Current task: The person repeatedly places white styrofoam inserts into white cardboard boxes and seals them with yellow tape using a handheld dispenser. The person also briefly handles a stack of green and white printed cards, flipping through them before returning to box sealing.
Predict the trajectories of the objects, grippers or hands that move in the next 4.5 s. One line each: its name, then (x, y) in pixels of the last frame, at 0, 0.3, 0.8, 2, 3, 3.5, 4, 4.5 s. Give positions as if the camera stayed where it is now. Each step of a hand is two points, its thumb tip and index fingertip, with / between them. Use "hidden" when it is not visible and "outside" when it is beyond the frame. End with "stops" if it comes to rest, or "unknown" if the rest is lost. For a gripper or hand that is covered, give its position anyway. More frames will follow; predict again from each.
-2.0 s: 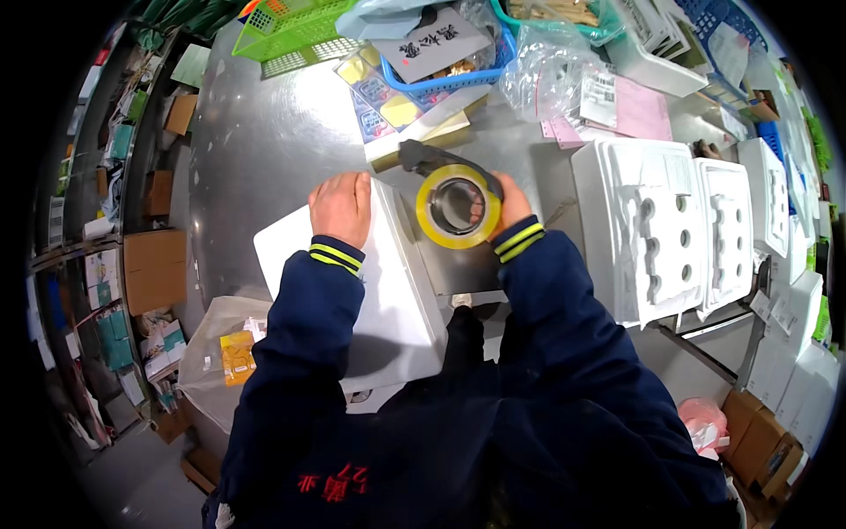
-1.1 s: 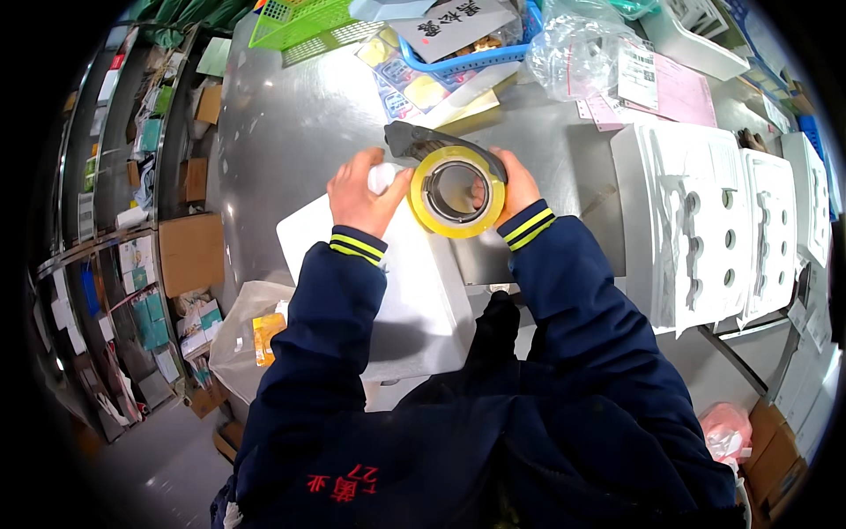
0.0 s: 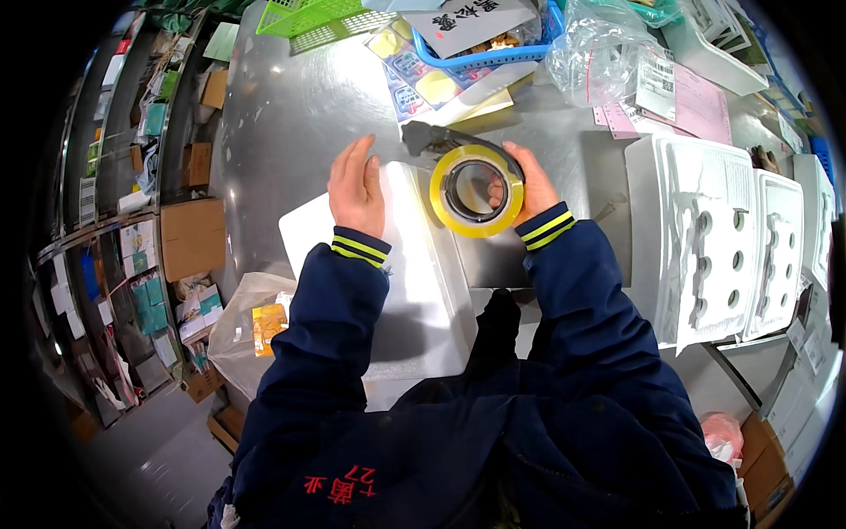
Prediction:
tape dispenser with yellow tape roll: (473, 184) (470, 191) (441, 144) (521, 348) (464, 198) (465, 311) (448, 258) (365, 152)
closed white foam box: (390, 271) (387, 273) (392, 248) (400, 254) (347, 228) (372, 206) (335, 237) (333, 239)
left hand: (372, 159)/(369, 140) (380, 160)/(379, 134) (349, 119)/(348, 119) (425, 198)/(423, 186) (386, 187)/(364, 158) (416, 190)/(418, 168) (266, 212)/(270, 232) (347, 207)/(322, 190)
right hand: (509, 141)/(496, 161) (498, 147)/(492, 164) (463, 91)/(451, 103) (559, 332)/(539, 331) (506, 158)/(485, 162) (499, 303)/(481, 298) (497, 238)/(474, 238) (377, 109)/(366, 121)

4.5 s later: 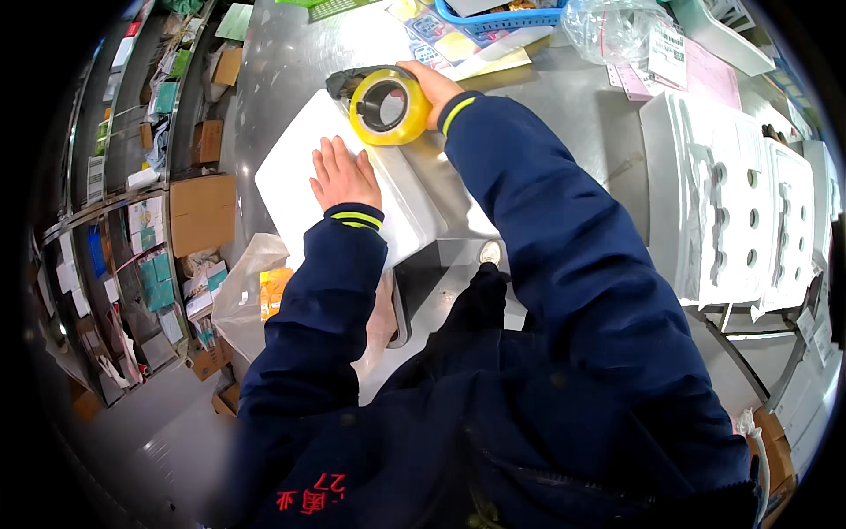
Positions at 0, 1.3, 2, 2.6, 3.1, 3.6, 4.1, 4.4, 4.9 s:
tape dispenser with yellow tape roll: (383, 103) (456, 298) (491, 296) (554, 181) hidden hidden hidden (562, 170) (562, 170)
closed white foam box: (346, 188) (352, 199) (354, 174) (320, 188) (336, 181) (332, 165) (243, 126) (250, 116) (250, 116)
left hand: (363, 156)/(338, 139) (256, 141)/(262, 163) (376, 123)/(376, 95) (429, 167)/(406, 133) (420, 218)/(406, 171) (293, 241)/(273, 229) (238, 157)/(221, 159) (302, 160)/(285, 146) (672, 223)/(661, 188)
right hand: (397, 62)/(385, 73) (500, 290)/(473, 287) (525, 267)/(504, 274) (532, 225)/(559, 198) (380, 88)/(397, 72) (444, 126)/(448, 127) (290, 103)/(301, 91) (402, 217)/(403, 212) (767, 259)/(769, 249)

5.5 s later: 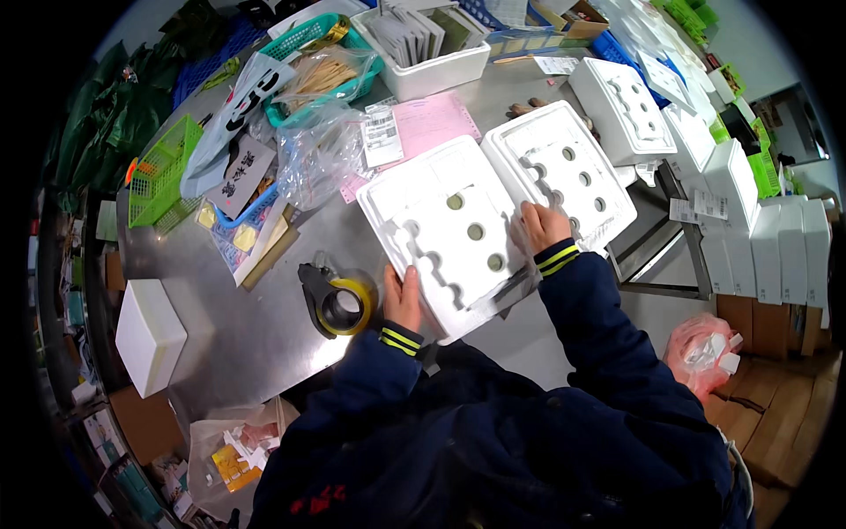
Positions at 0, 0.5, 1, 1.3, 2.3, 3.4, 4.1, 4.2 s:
white foam box with perforated insert: (447, 238) (422, 267) (243, 347) (263, 329) (234, 351) stops
white foam box with perforated insert: (562, 175) (562, 175) (562, 175) (562, 175) (556, 184) (546, 161) stops
white foam lid: hidden hidden hidden hidden hidden outside (323, 321) (275, 358)
left hand: (408, 269)/(400, 258) (395, 299)/(375, 279) (226, 381)/(227, 369) (255, 374)/(243, 363) (522, 245)/(514, 241) (536, 242)/(516, 235) (373, 420)/(344, 413) (333, 447)/(314, 443)
right hand: (525, 207)/(525, 221) (516, 233)/(499, 228) (258, 329)/(270, 304) (285, 319)/(281, 310) (646, 99)/(641, 100) (661, 14)/(666, 8) (436, 319)/(418, 306) (375, 366)/(365, 354)

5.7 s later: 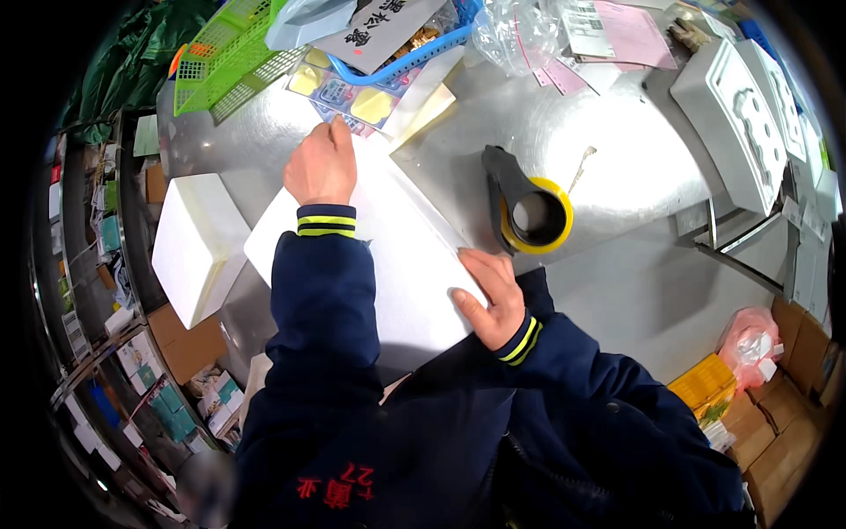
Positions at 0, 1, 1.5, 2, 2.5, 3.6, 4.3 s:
tape dispenser with yellow tape roll: (530, 209) (417, 123) (433, 166) (427, 156) (541, 322) (400, 172) (491, 305)
white foam box with perforated insert: (390, 271) (384, 273) (383, 274) (360, 249) (350, 255) (335, 250) (339, 259)
white foam lid: (370, 262) (360, 248) (364, 257) (372, 257) (393, 252) (329, 262) (351, 266)
left hand: (338, 117)/(332, 136) (315, 128)/(319, 149) (318, 121)/(320, 138) (431, 243)/(385, 218) (418, 247)/(379, 221) (331, 221)/(292, 214) (356, 236)/(337, 209)
right hand: (458, 297)/(465, 260) (450, 79)/(435, 95) (463, 109)/(450, 138) (458, 107)/(440, 119) (571, 296)/(546, 297) (440, 123)/(417, 138) (528, 270)/(500, 279)

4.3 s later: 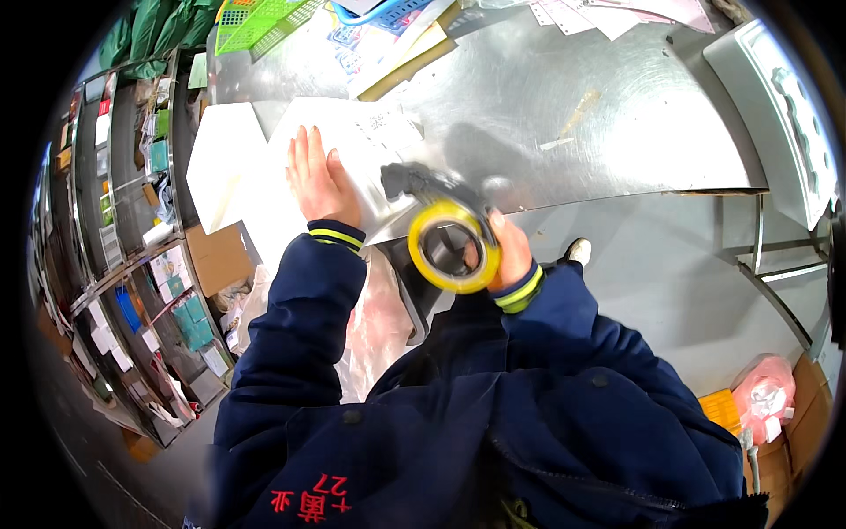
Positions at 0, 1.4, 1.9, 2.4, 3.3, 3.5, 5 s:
tape dispenser with yellow tape roll: (448, 238) (347, 125) (356, 131) (474, 297) (380, 62) (404, 82) (535, 113)
white foam box with perforated insert: (344, 183) (336, 222) (336, 211) (348, 214) (342, 168) (343, 170) (297, 221)
white foam lid: (324, 180) (312, 227) (315, 214) (341, 211) (324, 167) (321, 167) (269, 235)
left hand: (332, 154)/(317, 129) (305, 163)/(280, 157) (332, 186)/(312, 164) (333, 186)/(322, 161) (314, 153)/(293, 146) (351, 120)/(324, 102) (303, 264)/(297, 250)
right hand: (497, 211)/(470, 215) (347, 83)/(339, 100) (374, 90)/(364, 104) (513, 280)/(489, 279) (393, 21)/(380, 37) (419, 35)/(407, 51) (409, 136)/(407, 108)

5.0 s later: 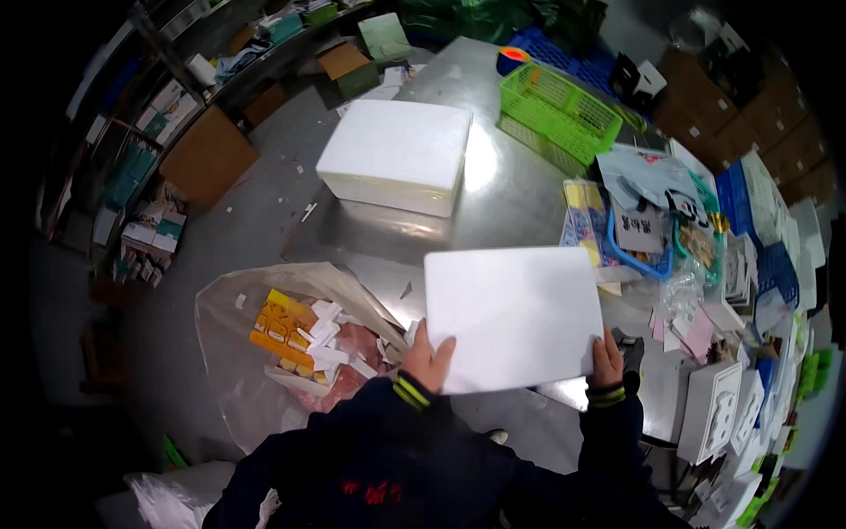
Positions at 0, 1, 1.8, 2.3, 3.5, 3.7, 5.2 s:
white foam box with perforated insert: (513, 321) (408, 130) (423, 127) stops
white foam box with perforated insert: (710, 413) (710, 413) (710, 413) (709, 406) (662, 399) (673, 396) (694, 400)
white foam lid: (513, 317) (395, 104) (423, 104) stops
left hand: (452, 340)/(434, 316) (388, 150)/(363, 116) (684, 427)/(696, 404) (689, 421)/(680, 415) (627, 405)/(621, 404) (654, 403)/(649, 403) (692, 413)/(682, 427)
right hand: (598, 342)/(598, 322) (510, 301)/(501, 300) (687, 486)/(684, 479) (728, 413)/(728, 408) (680, 409)/(674, 411) (679, 410)/(674, 405) (765, 375)/(775, 372)

